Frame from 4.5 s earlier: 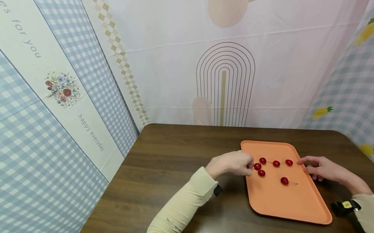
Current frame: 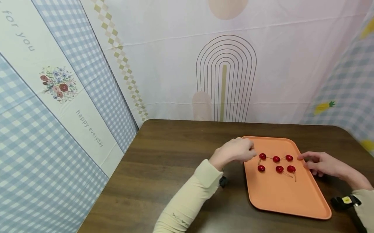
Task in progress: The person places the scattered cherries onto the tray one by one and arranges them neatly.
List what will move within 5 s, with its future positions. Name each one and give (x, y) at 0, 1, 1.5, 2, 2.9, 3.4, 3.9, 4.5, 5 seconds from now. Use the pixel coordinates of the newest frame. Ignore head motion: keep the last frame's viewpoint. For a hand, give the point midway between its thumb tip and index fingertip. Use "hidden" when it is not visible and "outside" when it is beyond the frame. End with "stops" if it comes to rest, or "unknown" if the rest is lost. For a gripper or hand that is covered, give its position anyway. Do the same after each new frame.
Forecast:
red cherry: (193, 184) (193, 184) (193, 184) (194, 183) (233, 169) (265, 172) (290, 178) (301, 182) (300, 181)
left hand: (252, 155) (202, 168) (191, 180) (189, 182) (226, 167) (258, 170) (283, 177) (295, 179) (295, 178)

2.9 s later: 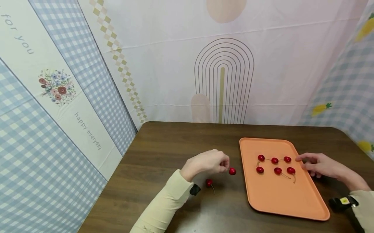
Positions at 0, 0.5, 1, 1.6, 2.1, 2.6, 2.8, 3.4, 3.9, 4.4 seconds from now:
red cherry: (232, 171) (263, 174) (289, 180) (300, 183) (299, 183) stops
left hand: (225, 169) (257, 172) (281, 179) (293, 180) (293, 180) (287, 173) (279, 170) (254, 170) (231, 172) (224, 172)

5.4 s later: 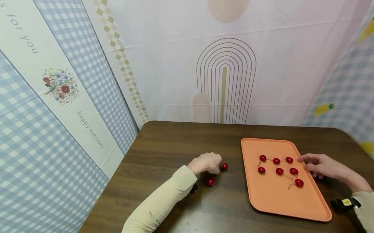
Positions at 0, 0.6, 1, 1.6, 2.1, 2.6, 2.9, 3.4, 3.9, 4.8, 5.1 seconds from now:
red cherry: (224, 166) (235, 166) (246, 163) (266, 167) (280, 176) (283, 184) (286, 185) stops
left hand: (217, 170) (225, 170) (236, 168) (256, 171) (267, 177) (272, 183) (274, 185) (269, 180) (254, 174) (227, 180) (219, 186)

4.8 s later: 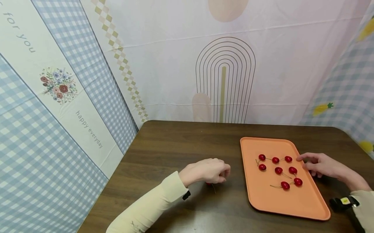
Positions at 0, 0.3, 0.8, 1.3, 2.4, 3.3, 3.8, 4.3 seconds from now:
red cherry: hidden hidden hidden hidden (248, 178) (262, 183) (264, 184) (266, 184)
left hand: (226, 179) (218, 185) (217, 188) (218, 184) (255, 172) (269, 178) (277, 179) (279, 181)

